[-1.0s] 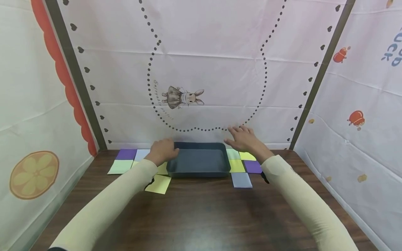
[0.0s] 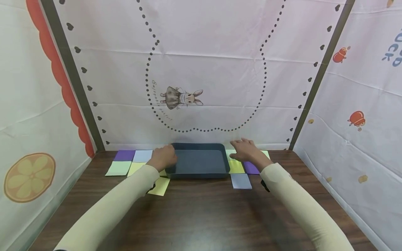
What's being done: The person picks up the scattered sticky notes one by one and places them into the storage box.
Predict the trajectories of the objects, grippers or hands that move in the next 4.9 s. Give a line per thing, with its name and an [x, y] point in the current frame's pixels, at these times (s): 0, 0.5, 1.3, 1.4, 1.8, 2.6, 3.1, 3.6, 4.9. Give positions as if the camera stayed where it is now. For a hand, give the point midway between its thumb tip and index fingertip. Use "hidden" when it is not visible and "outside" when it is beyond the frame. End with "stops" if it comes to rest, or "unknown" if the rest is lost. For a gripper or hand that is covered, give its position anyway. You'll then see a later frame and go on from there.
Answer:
right hand: [222, 148] [222, 152] [225, 162] [225, 163] [226, 166] stops

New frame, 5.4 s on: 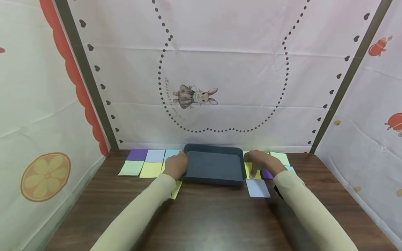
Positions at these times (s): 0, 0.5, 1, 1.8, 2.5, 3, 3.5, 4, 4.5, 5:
bright yellow sticky note: [252, 171] [253, 171] [253, 171] [254, 157] [240, 154] [233, 160] [231, 168] [232, 173] stops
right hand: [238, 169] [239, 170] [241, 164] [243, 151] [229, 147] [223, 153] [220, 161] [221, 166] stops

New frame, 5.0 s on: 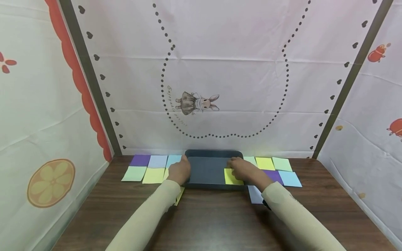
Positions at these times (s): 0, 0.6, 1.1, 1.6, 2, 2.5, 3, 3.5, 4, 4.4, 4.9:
right hand: [222, 170] [222, 170] [222, 170] [223, 169] [223, 169] [223, 169] [222, 169] [223, 169] [237, 152] [239, 160] [238, 161]

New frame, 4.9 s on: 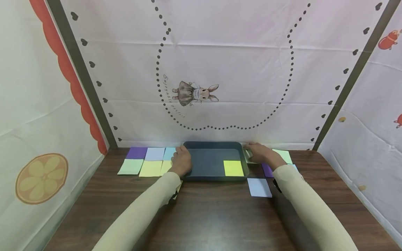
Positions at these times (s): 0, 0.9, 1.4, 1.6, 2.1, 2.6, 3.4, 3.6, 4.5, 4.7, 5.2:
light green sticky note: [249, 158] [252, 160] [254, 154] [252, 147] [246, 143] [233, 149] [221, 160] [219, 163] [215, 168] stops
right hand: [237, 154] [241, 155] [245, 145] [243, 140] [237, 137] [224, 141] [210, 152] [209, 155] [204, 161] stops

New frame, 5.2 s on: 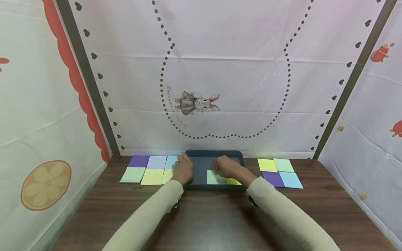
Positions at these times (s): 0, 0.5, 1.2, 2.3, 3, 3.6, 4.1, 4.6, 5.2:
right hand: [206, 170] [206, 170] [219, 164] [239, 168] [245, 182] [244, 192] stops

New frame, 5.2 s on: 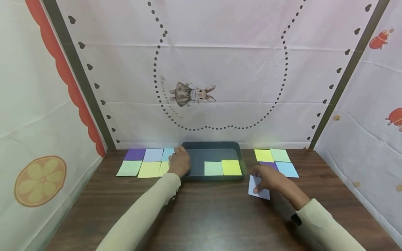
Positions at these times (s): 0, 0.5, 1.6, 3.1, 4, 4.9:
pale lavender-blue sticky note: [259, 188] [258, 189] [248, 185] [211, 161] [200, 166] [199, 169]
right hand: [244, 183] [245, 180] [238, 176] [208, 154] [197, 161] [197, 165]

